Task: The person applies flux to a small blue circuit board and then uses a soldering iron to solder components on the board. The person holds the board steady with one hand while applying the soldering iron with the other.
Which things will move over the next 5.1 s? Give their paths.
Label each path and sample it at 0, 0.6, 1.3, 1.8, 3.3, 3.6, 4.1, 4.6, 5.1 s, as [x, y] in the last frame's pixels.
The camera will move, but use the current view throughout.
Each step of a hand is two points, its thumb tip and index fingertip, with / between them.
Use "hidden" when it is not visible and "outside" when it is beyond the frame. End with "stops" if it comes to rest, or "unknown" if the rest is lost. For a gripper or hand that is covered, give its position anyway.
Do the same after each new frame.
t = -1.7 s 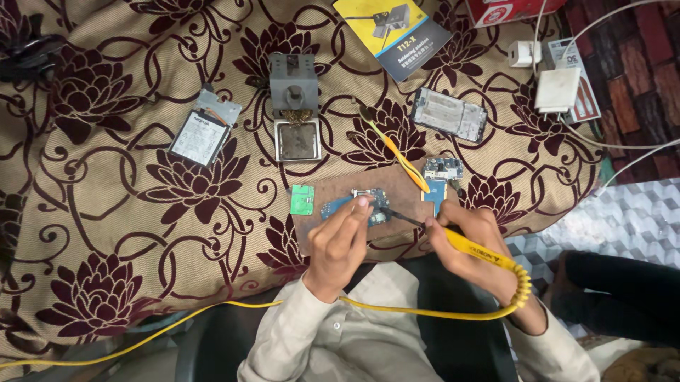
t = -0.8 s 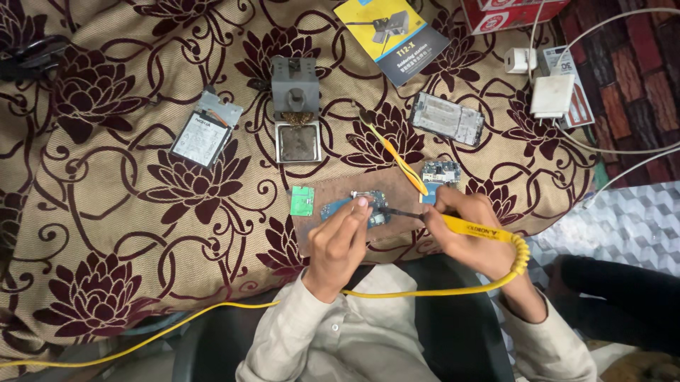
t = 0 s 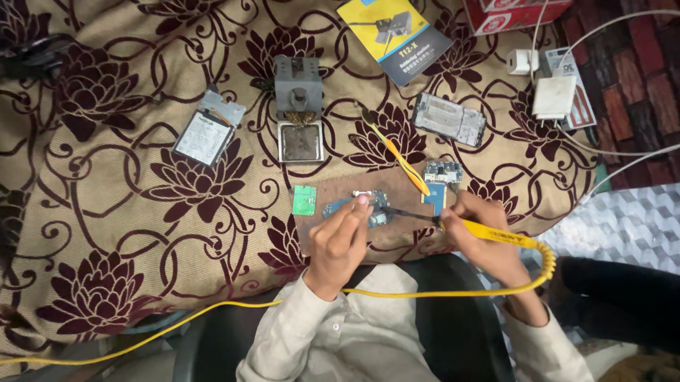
yellow soldering iron: [471, 228] [471, 243] [460, 242] [449, 244] [464, 232] [450, 221] [452, 222] [457, 224] [453, 229]
right hand: [444, 215]/[459, 226] [453, 230]/[462, 241] [435, 227]/[448, 237] [426, 235]/[442, 239] [437, 223]/[451, 228] [424, 214]/[436, 217] [426, 214]/[437, 217] [431, 211]/[448, 221] [427, 221]/[443, 225]

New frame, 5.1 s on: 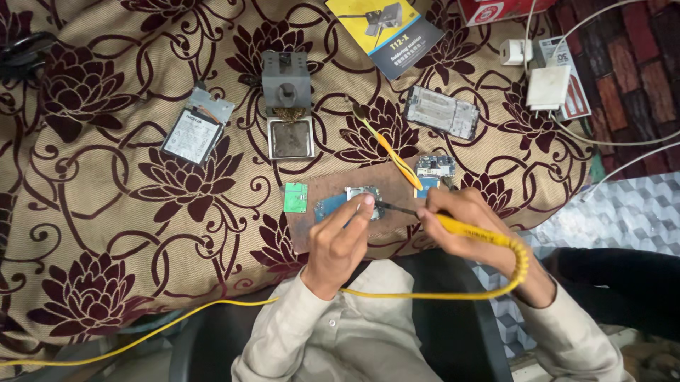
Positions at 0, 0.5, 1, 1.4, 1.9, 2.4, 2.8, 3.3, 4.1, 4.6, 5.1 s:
yellow soldering iron: [447, 224] [441, 232] [451, 234] [433, 240] [442, 223] [449, 235] [465, 227] [450, 267] [436, 279] stops
right hand: [421, 216]/[437, 220] [418, 222]/[433, 225] [422, 216]/[437, 225] [411, 229]/[428, 230] [417, 213]/[433, 220] [424, 225]/[440, 230] [439, 213]/[455, 224] [432, 253]/[443, 258] [420, 259]/[434, 269] stops

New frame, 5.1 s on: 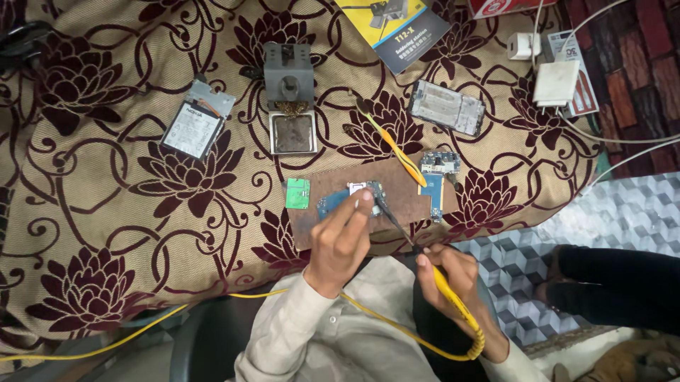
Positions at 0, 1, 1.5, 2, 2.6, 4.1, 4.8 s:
yellow soldering iron: [437, 274] [447, 256] [457, 261] [460, 254] [458, 250] [453, 232] [454, 262]
left hand: [359, 215]/[368, 188] [359, 208]/[365, 190] [360, 208]/[365, 190] [360, 207]/[365, 188] [361, 205]/[363, 187] [360, 208]/[364, 186] [352, 204]/[348, 192]
right hand: [422, 256]/[431, 263] [432, 264]/[439, 241] [438, 254]/[444, 241] [440, 239]/[446, 239] [438, 233]/[444, 237] [432, 218]/[438, 227] [436, 244]/[441, 252]

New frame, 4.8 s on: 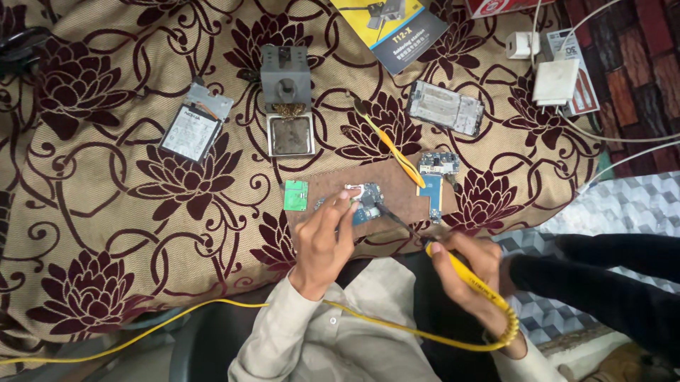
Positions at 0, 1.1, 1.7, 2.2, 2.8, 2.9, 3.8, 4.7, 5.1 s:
yellow soldering iron: [454, 263] [456, 259] [451, 255] [455, 254] [457, 252] [459, 252] [456, 238] [453, 234] [453, 233]
right hand: [435, 245]/[440, 253] [434, 248]/[438, 252] [428, 240]/[437, 249] [435, 240]/[444, 249] [432, 238]/[441, 247] [436, 237]/[443, 247] [433, 224]/[445, 238] stops

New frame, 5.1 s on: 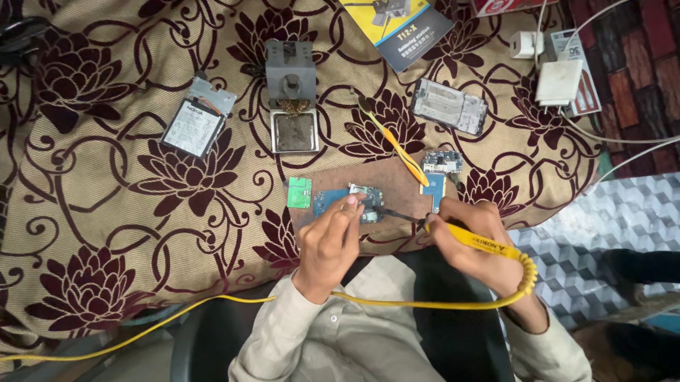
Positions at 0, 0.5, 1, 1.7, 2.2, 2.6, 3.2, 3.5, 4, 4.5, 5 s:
yellow soldering iron: [455, 231] [447, 237] [454, 224] [456, 216] [458, 228] [461, 215] [449, 236] [461, 220] [451, 235] [447, 211] [457, 226]
right hand: [433, 223]/[447, 234] [427, 227]/[442, 236] [431, 214]/[447, 226] [430, 210]/[448, 219] [433, 222]/[449, 228] [435, 205]/[450, 218] [423, 230]/[443, 236] [436, 210]/[450, 223] [429, 229]/[449, 235] [422, 203]/[438, 209] [435, 215]/[447, 225]

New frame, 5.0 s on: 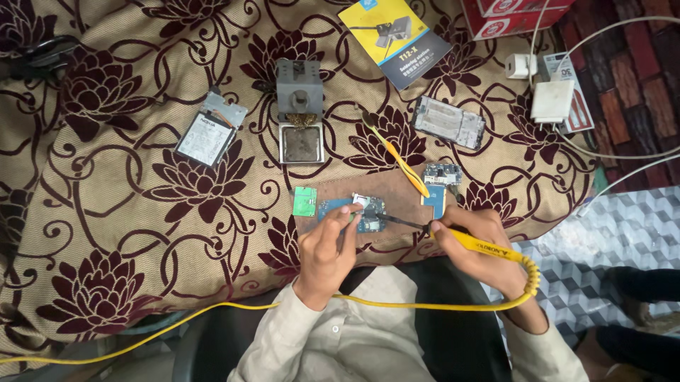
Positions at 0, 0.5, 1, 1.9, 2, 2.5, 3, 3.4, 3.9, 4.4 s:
yellow soldering iron: [458, 237] [463, 237] [454, 242] [456, 225] [460, 221] [448, 244] [453, 226] [454, 236] [443, 254] [462, 215]
right hand: [436, 225]/[448, 235] [439, 225]/[453, 236] [431, 234]/[445, 242] [430, 212]/[448, 227] [433, 210]/[449, 224] [424, 237]/[443, 244] [428, 215]/[449, 227] [432, 224]/[444, 236] [424, 242]/[441, 249] [438, 203]/[450, 221]

